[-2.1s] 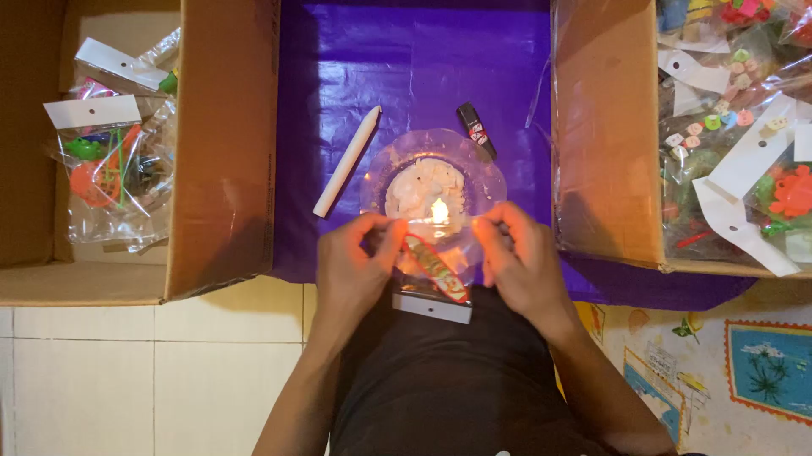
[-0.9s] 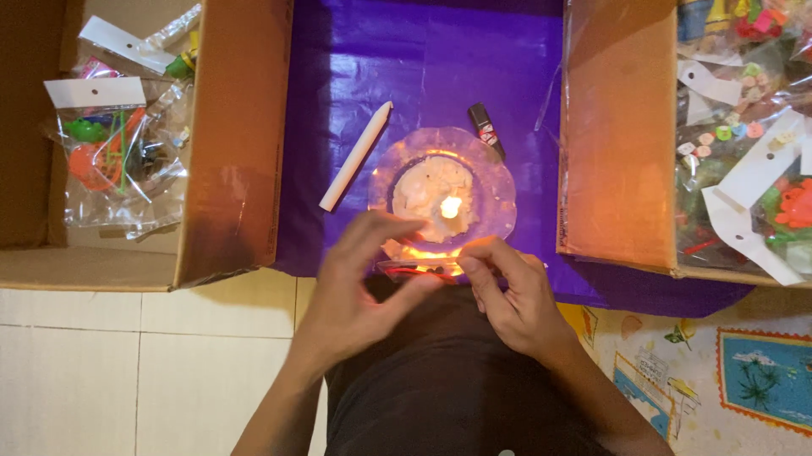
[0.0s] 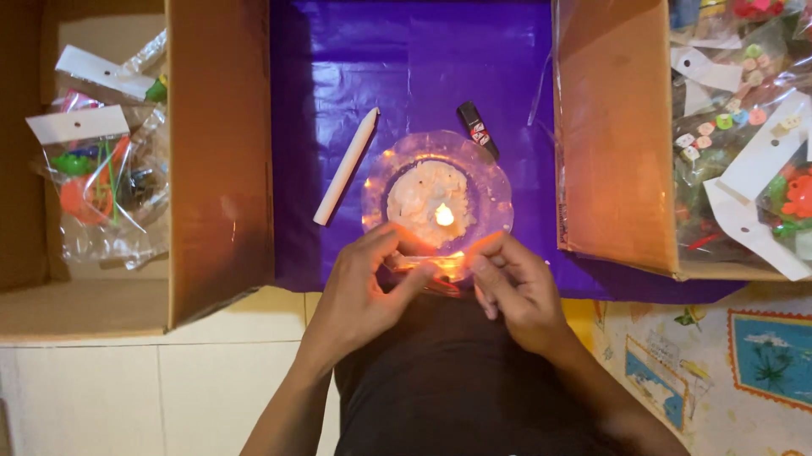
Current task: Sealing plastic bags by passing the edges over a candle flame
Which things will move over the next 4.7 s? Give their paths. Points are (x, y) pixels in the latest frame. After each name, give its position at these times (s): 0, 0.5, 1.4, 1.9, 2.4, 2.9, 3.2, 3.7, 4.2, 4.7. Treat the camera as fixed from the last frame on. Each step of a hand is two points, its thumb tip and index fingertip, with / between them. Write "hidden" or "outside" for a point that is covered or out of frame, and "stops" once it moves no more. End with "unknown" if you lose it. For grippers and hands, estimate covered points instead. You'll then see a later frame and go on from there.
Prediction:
clear plastic bag with red toy skateboard and white header: (434, 275) (448, 285) (442, 277) (451, 275) (418, 273) (418, 274) (450, 277) (446, 299) (457, 307) (458, 314)
left hand: (438, 271)/(430, 259) (425, 256)/(431, 260) (411, 233)/(412, 242) (418, 226)/(419, 234) (389, 225)/(391, 234) (391, 224)/(391, 232) (425, 225)/(424, 241) (421, 258)/(425, 262) (441, 265)/(441, 271) (446, 271)/(448, 274)
right hand: (481, 260)/(471, 274) (493, 241)/(486, 254) (488, 231)/(481, 243) (495, 229)/(488, 238) (462, 226)/(457, 237) (468, 227)/(461, 237) (499, 232)/(491, 243) (484, 263)/(481, 246) (464, 272)/(466, 258) (456, 266)/(460, 270)

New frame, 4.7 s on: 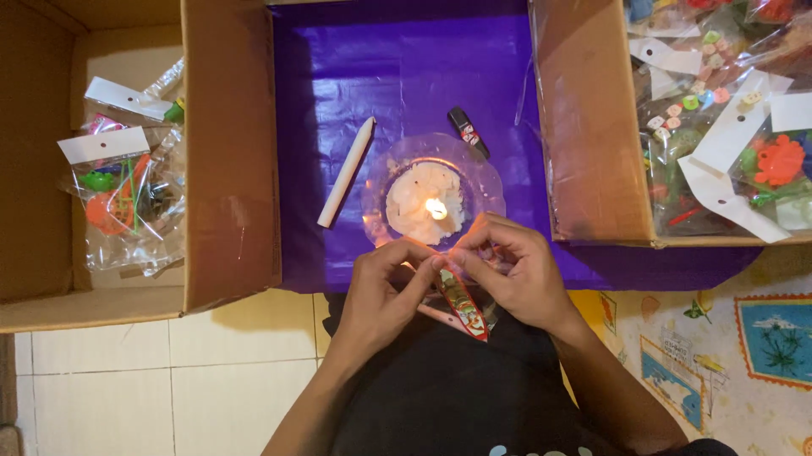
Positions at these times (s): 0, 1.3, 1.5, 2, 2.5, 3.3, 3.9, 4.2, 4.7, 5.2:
clear plastic bag with red toy skateboard and white header: (457, 300) (453, 276) (442, 277) (433, 275) (438, 270) (458, 272) (458, 271) (455, 270) (452, 270) (461, 270)
left hand: (443, 261)/(445, 264) (426, 229)/(428, 236) (416, 229)/(419, 236) (408, 231)/(409, 235) (409, 225)/(410, 231) (429, 226)/(432, 236) (429, 224)/(429, 234) (429, 223)/(429, 232) (424, 223)/(425, 229) (436, 221)/(435, 231)
right hand: (451, 255)/(456, 259) (493, 228)/(492, 245) (484, 231)/(483, 250) (473, 234)/(471, 250) (479, 224)/(479, 246) (502, 227)/(499, 246) (502, 226)/(499, 245) (500, 225)/(499, 246) (496, 223)/(494, 243) (507, 226)/(502, 244)

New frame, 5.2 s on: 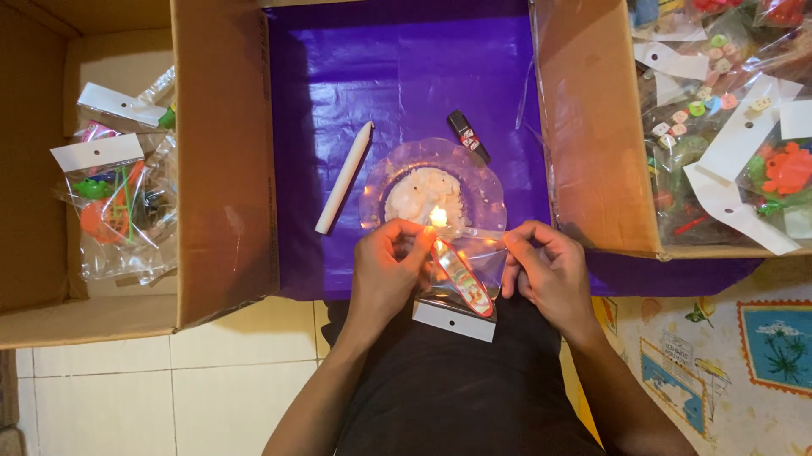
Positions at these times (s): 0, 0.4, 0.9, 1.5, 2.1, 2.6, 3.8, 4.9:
clear plastic bag with red toy skateboard and white header: (461, 281) (456, 282) (489, 321) (472, 312) (481, 315) (493, 272) (456, 274) (454, 305)
left hand: (434, 232)/(433, 241) (425, 234)/(427, 244) (468, 296)/(464, 297) (448, 280)/(448, 283) (439, 266)/(444, 274) (443, 257)/(448, 269) (403, 256)/(408, 266) (449, 281)/(451, 265)
right hand: (507, 236)/(502, 255) (502, 238)/(495, 256) (481, 295)/(484, 276) (491, 276)/(487, 247) (491, 251)/(486, 256) (491, 213)/(489, 227) (458, 216)/(460, 231) (452, 271)/(453, 279)

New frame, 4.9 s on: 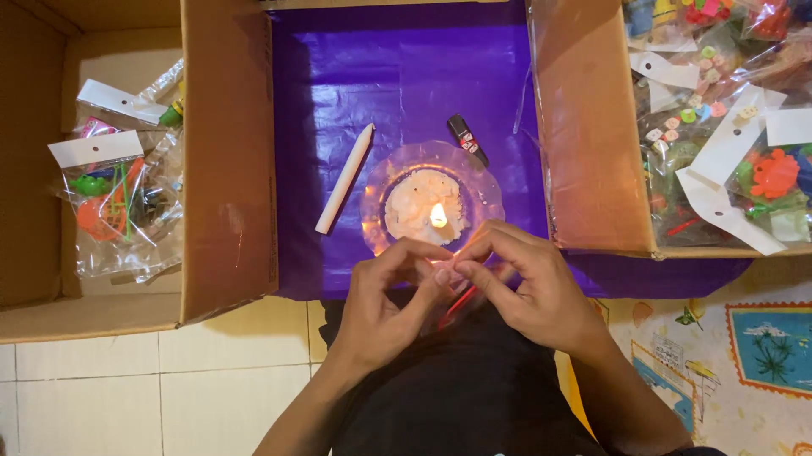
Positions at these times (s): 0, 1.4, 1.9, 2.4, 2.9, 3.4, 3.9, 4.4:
clear plastic bag with red toy skateboard and white header: (458, 299) (453, 275) (458, 297) (471, 290) (456, 294) (454, 296) (448, 302) (442, 303)
left hand: (453, 275)/(455, 260) (429, 251)/(433, 254) (450, 255)/(454, 267) (465, 288)/(456, 283) (434, 259)/(444, 274) (452, 256)/(452, 262) (445, 263)/(449, 264) (439, 259)/(440, 265)
right hand: (456, 266)/(456, 274) (453, 233)/(461, 228) (456, 259)/(453, 248) (470, 247)/(467, 248) (502, 246)/(500, 241) (470, 249)/(473, 252) (457, 246)/(451, 251) (452, 242)/(446, 247)

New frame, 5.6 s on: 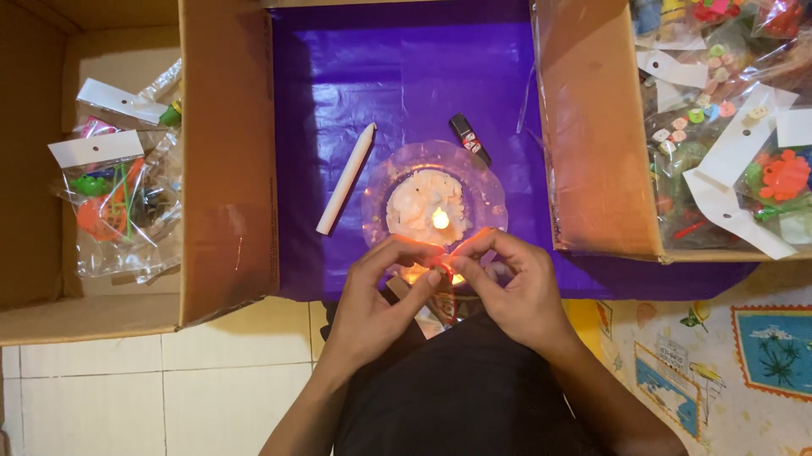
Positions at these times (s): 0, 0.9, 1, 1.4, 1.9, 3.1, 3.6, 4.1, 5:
clear plastic bag with red toy skateboard and white header: (441, 299) (434, 301) (434, 301) (429, 298) (442, 295) (463, 272) (450, 271) (445, 279) (430, 273)
left hand: (441, 275)/(441, 254) (411, 265)/(427, 256) (428, 275)/(435, 258) (414, 263)/(413, 244) (416, 255)/(419, 247) (427, 232)/(425, 233) (414, 230)/(412, 231) (416, 237)/(412, 237) (396, 233)/(394, 234)
right hand: (451, 262)/(452, 260) (442, 270)/(443, 266) (442, 270)/(441, 265) (461, 273)/(458, 258) (479, 250)/(477, 252) (494, 223)/(492, 229) (482, 224)/(481, 227) (484, 238)/(479, 241) (459, 231)/(457, 236)

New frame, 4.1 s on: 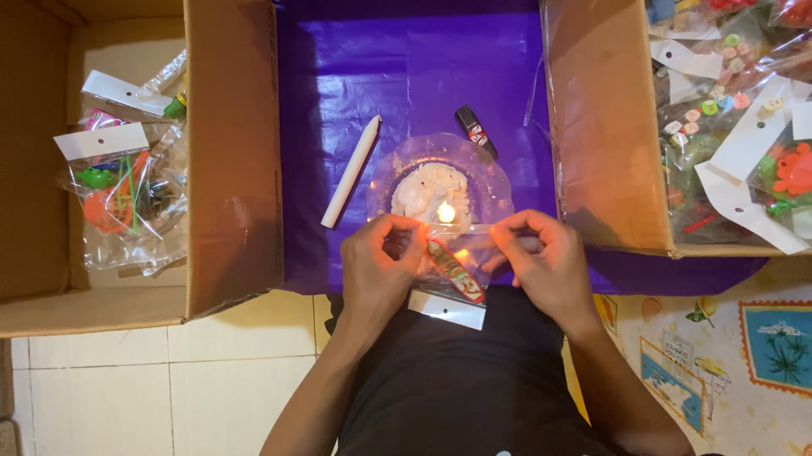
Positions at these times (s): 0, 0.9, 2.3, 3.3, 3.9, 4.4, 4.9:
clear plastic bag with red toy skateboard and white header: (452, 274) (437, 268) (481, 262) (473, 242) (470, 251) (465, 267) (473, 293)
left hand: (422, 231)/(418, 232) (403, 228)/(401, 228) (448, 251)/(451, 257) (438, 241)/(439, 260) (432, 254)/(435, 272) (429, 275)/(432, 295) (464, 273)/(462, 265)
right hand: (492, 233)/(487, 235) (466, 225)/(464, 231) (492, 205)/(490, 213) (476, 186)/(478, 192) (471, 192)/(471, 200) (465, 216)/(464, 217) (468, 255)/(467, 263)

